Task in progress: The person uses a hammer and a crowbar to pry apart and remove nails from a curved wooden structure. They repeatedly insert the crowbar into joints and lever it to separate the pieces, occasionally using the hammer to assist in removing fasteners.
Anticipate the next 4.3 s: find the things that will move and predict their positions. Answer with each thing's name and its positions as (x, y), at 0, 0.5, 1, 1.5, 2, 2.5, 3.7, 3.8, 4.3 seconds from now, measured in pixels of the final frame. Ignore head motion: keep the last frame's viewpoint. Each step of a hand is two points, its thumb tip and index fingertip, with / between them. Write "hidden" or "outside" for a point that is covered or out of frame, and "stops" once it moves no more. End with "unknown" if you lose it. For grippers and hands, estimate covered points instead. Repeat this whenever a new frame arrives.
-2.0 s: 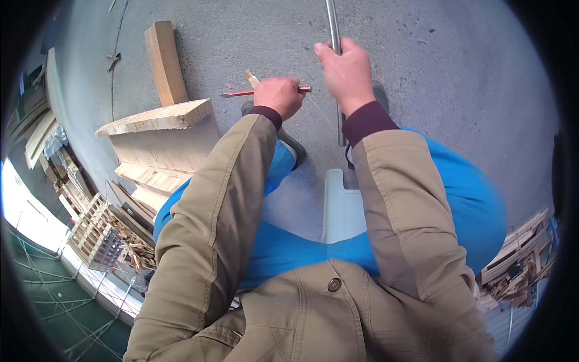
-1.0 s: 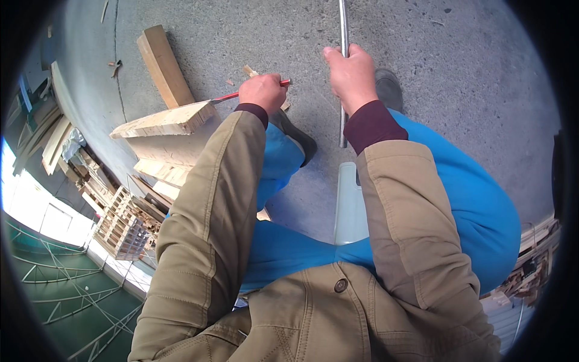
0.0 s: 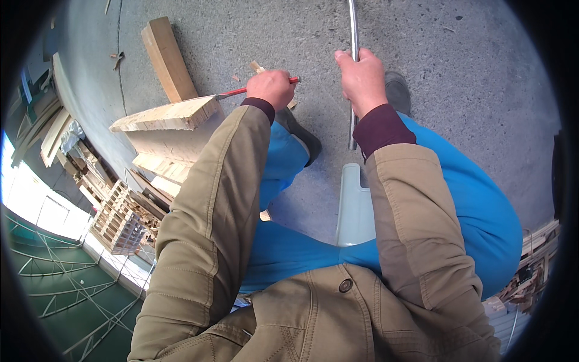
steel claw hammer: (355, 52) (355, 52) (350, 118) (331, 166) (335, 154) (352, 156) (363, 147) (331, 163) (319, 165)
right hand: (338, 53)/(344, 58) (338, 53)/(344, 58) (340, 93)/(338, 110) (323, 145)/(322, 160) (324, 138)/(327, 153) (345, 132)/(347, 142) (359, 123)/(359, 135) (319, 147)/(325, 156) (301, 160)/(310, 164)

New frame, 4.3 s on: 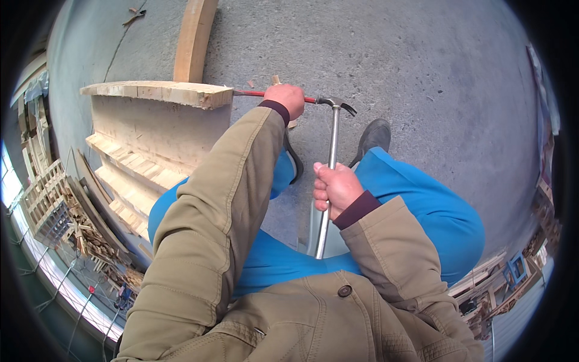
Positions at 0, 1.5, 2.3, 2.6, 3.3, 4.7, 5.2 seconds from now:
steel claw hammer: (331, 172) (369, 159) (363, 160) (339, 162) (344, 166) (355, 159) (351, 164)
left hand: (296, 101)/(293, 103) (294, 100)/(291, 102) (293, 100)/(290, 101) (292, 100)/(290, 101) (291, 101)/(288, 100) (90, 137)/(95, 127) (64, 125)/(67, 111)
right hand: (316, 164)/(321, 171) (359, 144)/(359, 152) (348, 145)/(350, 152) (325, 159)/(330, 163) (331, 159)/(333, 165) (349, 145)/(348, 149) (335, 149)/(335, 154)

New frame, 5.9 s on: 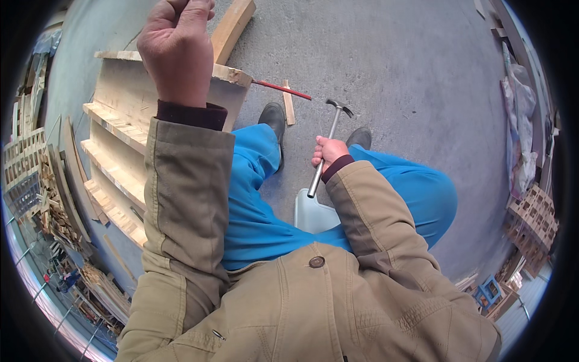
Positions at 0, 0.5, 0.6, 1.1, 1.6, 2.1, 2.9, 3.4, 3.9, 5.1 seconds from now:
steel claw hammer: (327, 147) (330, 140) (341, 146) (330, 149) (315, 148) (318, 146) (312, 145) (315, 146) (318, 146) (330, 117)
left hand: outside outside outside outside outside (189, 2)/outside outside (193, 3)/outside (192, 3)/(195, 2) (112, 218)/(115, 209)
right hand: (318, 138)/(318, 142) (319, 133)/(322, 137) (330, 134)/(330, 136) (318, 137)/(319, 141) (309, 141)/(311, 144) (307, 140)/(308, 143) (301, 142)/(306, 143) (311, 139)/(312, 140) (308, 137)/(312, 140) (357, 83)/(355, 80)

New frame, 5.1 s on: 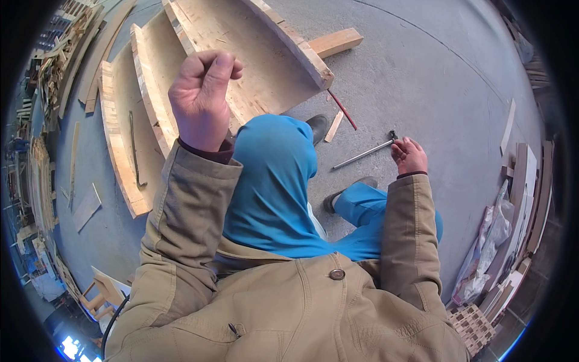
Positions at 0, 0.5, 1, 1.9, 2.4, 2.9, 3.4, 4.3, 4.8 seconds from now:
dark hooked crowbar: (134, 149) (134, 149) (134, 149) (139, 151) (149, 161) (148, 161) (160, 160) (359, 158) (334, 134)
left hand: (222, 61)/(228, 59) (194, 201)/(190, 200) (162, 189)/(148, 184) (158, 186)/(157, 183) (173, 203)/(170, 200) (169, 188)/(166, 190) (158, 166)/(162, 166) (343, 188)/(338, 183) (321, 160)/(319, 154)
right hand: (405, 139)/(403, 138) (441, 151)/(440, 149) (474, 180)/(472, 179) (462, 185)/(464, 184) (453, 174)/(455, 173) (452, 185)/(453, 184) (435, 167)/(434, 164) (336, 172)/(334, 177) (335, 173)/(335, 180)

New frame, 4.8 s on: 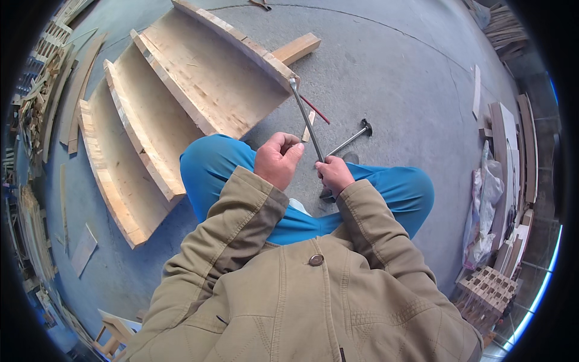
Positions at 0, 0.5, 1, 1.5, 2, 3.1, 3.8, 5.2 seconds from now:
dark hooked crowbar: (308, 127) (302, 127) (298, 127) (295, 137) (295, 132) (297, 125) (295, 126) (285, 121)
left hand: (301, 147)/(299, 143) (309, 151)/(307, 146) (315, 152)/(316, 149) (314, 156)/(315, 150) (314, 157)/(315, 153) (321, 158)/(322, 154) (311, 157)/(312, 155) (308, 155)/(310, 153)
right hand: (317, 163)/(318, 169) (305, 154)/(306, 159) (296, 156)/(298, 159) (295, 169)/(295, 175) (295, 170)/(302, 176) (298, 161)/(306, 167) (298, 163)/(302, 169) (301, 157)/(308, 159)

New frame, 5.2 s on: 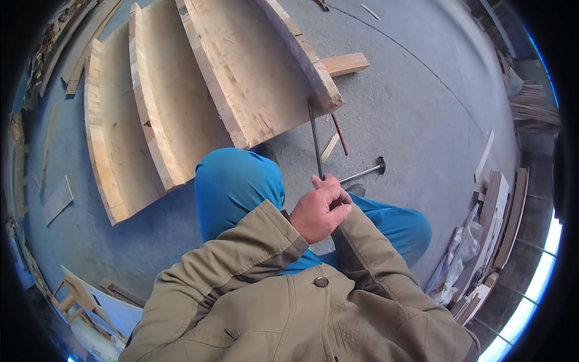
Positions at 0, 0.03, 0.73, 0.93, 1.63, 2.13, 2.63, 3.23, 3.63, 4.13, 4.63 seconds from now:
red steel chisel bar: (339, 132) (339, 132) (339, 132) (339, 132) (339, 132) (339, 132) (339, 132) (333, 132) (330, 136) (322, 154) (303, 111)
dark hooked crowbar: (316, 143) (315, 141) (310, 130) (308, 134) (310, 133) (306, 132) (304, 127) (288, 123) (285, 126) (289, 129) (291, 134)
left hand: (348, 208)/(348, 204) (347, 208)/(347, 203) (332, 196)/(332, 194) (331, 195)/(330, 193) (334, 195)/(333, 193) (309, 178)/(307, 177) (305, 157)/(302, 163) (285, 160)/(276, 166) (283, 168)/(276, 170) (281, 169)/(277, 169) (284, 171)/(280, 171)
right hand: (316, 181)/(321, 184) (317, 179)/(323, 182) (307, 160)/(312, 165) (305, 164)/(310, 170) (311, 167)/(316, 173) (301, 146)/(304, 157) (301, 144)/(298, 151) (337, 150)/(340, 144) (332, 152)/(333, 151) (320, 170)/(323, 173) (299, 123)/(301, 130)

